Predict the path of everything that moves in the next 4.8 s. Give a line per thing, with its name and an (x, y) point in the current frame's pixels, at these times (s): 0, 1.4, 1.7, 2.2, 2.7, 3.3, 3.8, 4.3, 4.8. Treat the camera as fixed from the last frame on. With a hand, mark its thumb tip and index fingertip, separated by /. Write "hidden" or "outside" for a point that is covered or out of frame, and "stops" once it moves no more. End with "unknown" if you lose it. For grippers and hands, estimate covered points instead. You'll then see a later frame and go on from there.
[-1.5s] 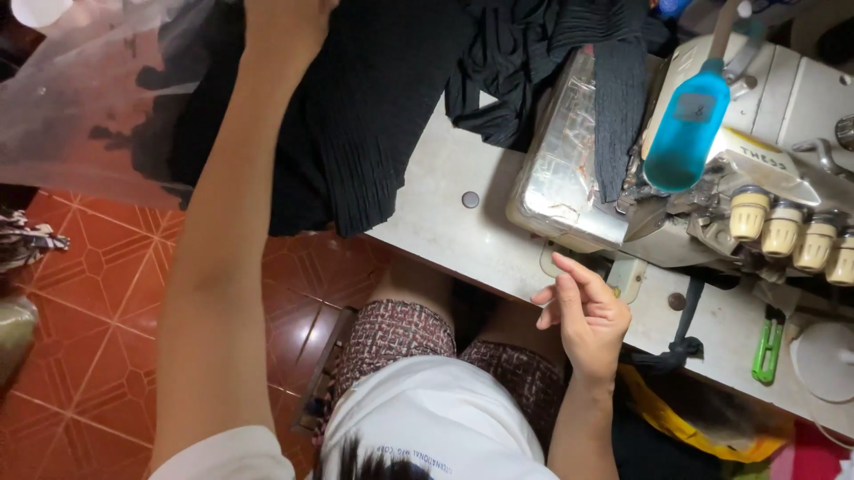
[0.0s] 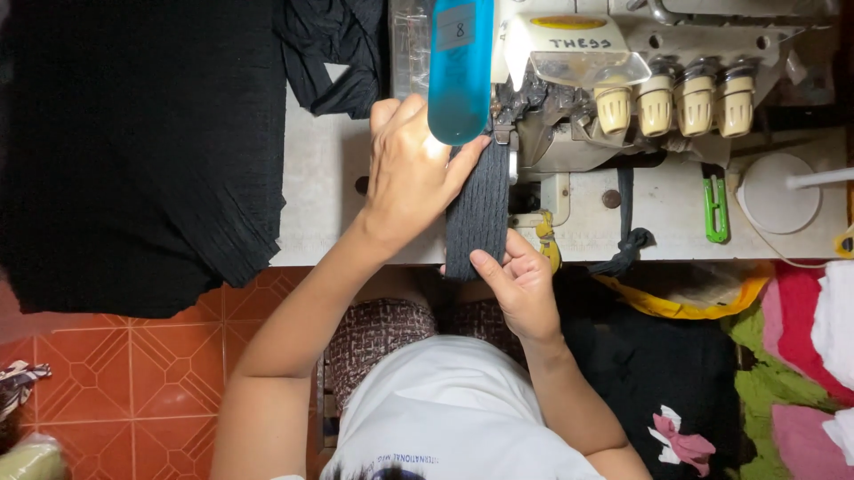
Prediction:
black ribbed fabric strip: (478, 211) (460, 158) (439, 93) (433, 44) (426, 31) stops
black ribbed fabric strip: hidden hidden hidden hidden hidden hidden hidden (459, 282) (475, 217)
left hand: (484, 137)/(467, 134) (475, 70)/(451, 28) (468, 20)/outside outside (111, 70)/(93, 61) (89, 67)/(80, 65) unknown
right hand: (467, 253)/(467, 229) (472, 232)/(490, 190) (474, 208)/(488, 164) (468, 202)/(492, 147) (466, 254)/(453, 234) (459, 267)/(445, 248) (441, 255)/(429, 240) (461, 274)/(458, 255) (472, 260)/(463, 237)

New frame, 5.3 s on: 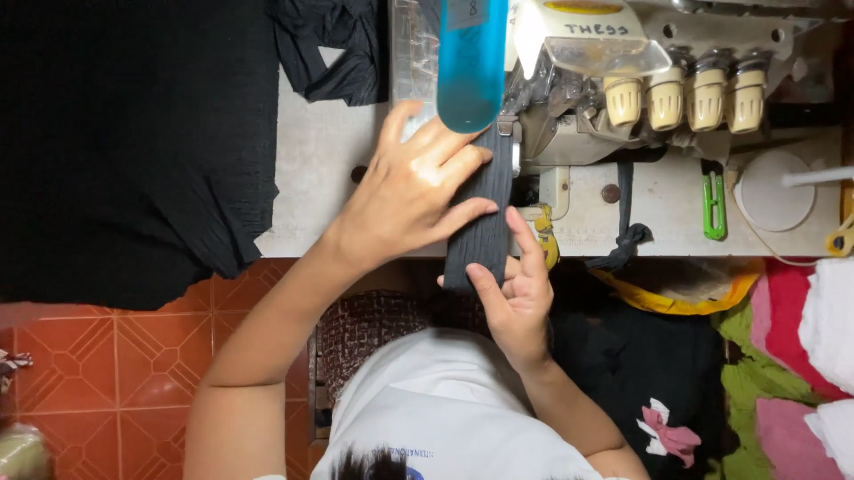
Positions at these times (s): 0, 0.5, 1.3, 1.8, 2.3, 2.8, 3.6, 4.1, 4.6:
black ribbed fabric strip: (482, 224) (469, 197) (436, 99) (433, 46) (427, 17) (427, 17) (427, 17) hidden hidden
left hand: (500, 201)/(484, 155) (494, 163)/(490, 53) (475, 18)/outside outside outside (47, 16)/(27, 24) (487, 148)/(481, 136) (496, 162)/(498, 154) (489, 184)/(490, 89)
right hand: (473, 269)/(508, 215) (469, 270)/(491, 223) (478, 204)/(491, 159) (465, 206)/(495, 147) (468, 261)/(457, 237) (472, 261)/(461, 241) (470, 247)/(470, 218) (473, 255)/(479, 222) (470, 277)/(496, 234)

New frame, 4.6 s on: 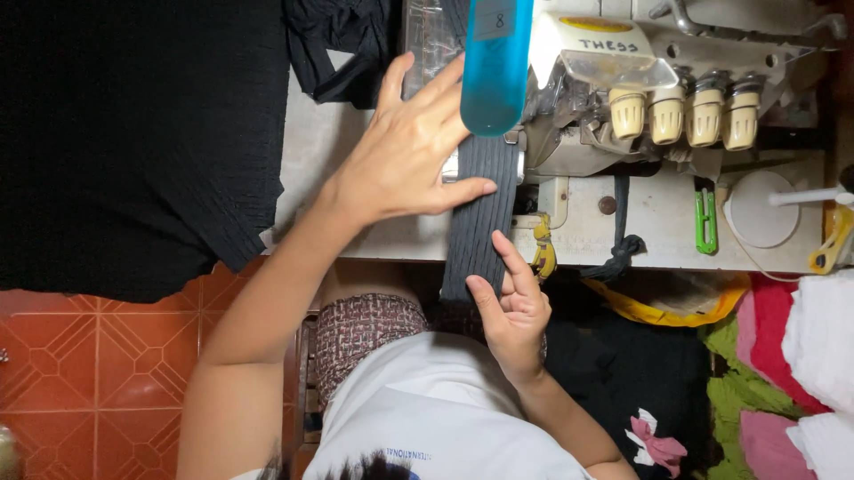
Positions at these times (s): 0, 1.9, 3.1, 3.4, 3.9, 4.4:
black ribbed fabric strip: (480, 213) (462, 27) hidden hidden hidden hidden
black ribbed fabric strip: hidden hidden (482, 215) (483, 211) (476, 220) (480, 183)
right hand: (473, 279)/(500, 237) (487, 245)/(476, 223) (468, 255)/(465, 237) (473, 254)/(467, 232) (471, 269)/(502, 222) (476, 256)/(500, 217)

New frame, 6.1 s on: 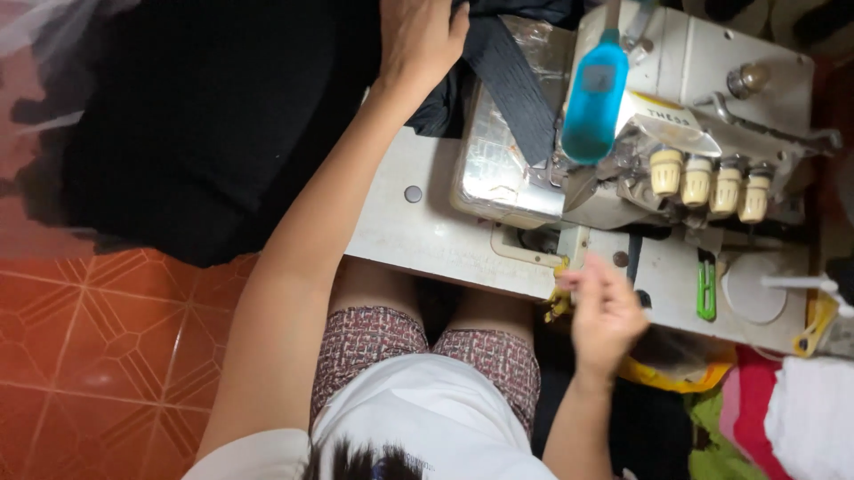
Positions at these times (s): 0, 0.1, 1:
black ribbed fabric strip: hidden (521, 99) (496, 185)
green thread snips: (706, 287) (706, 287) (682, 295)
right hand: (589, 268)/(584, 255) (665, 271)/(665, 260) (694, 306)/(692, 292)

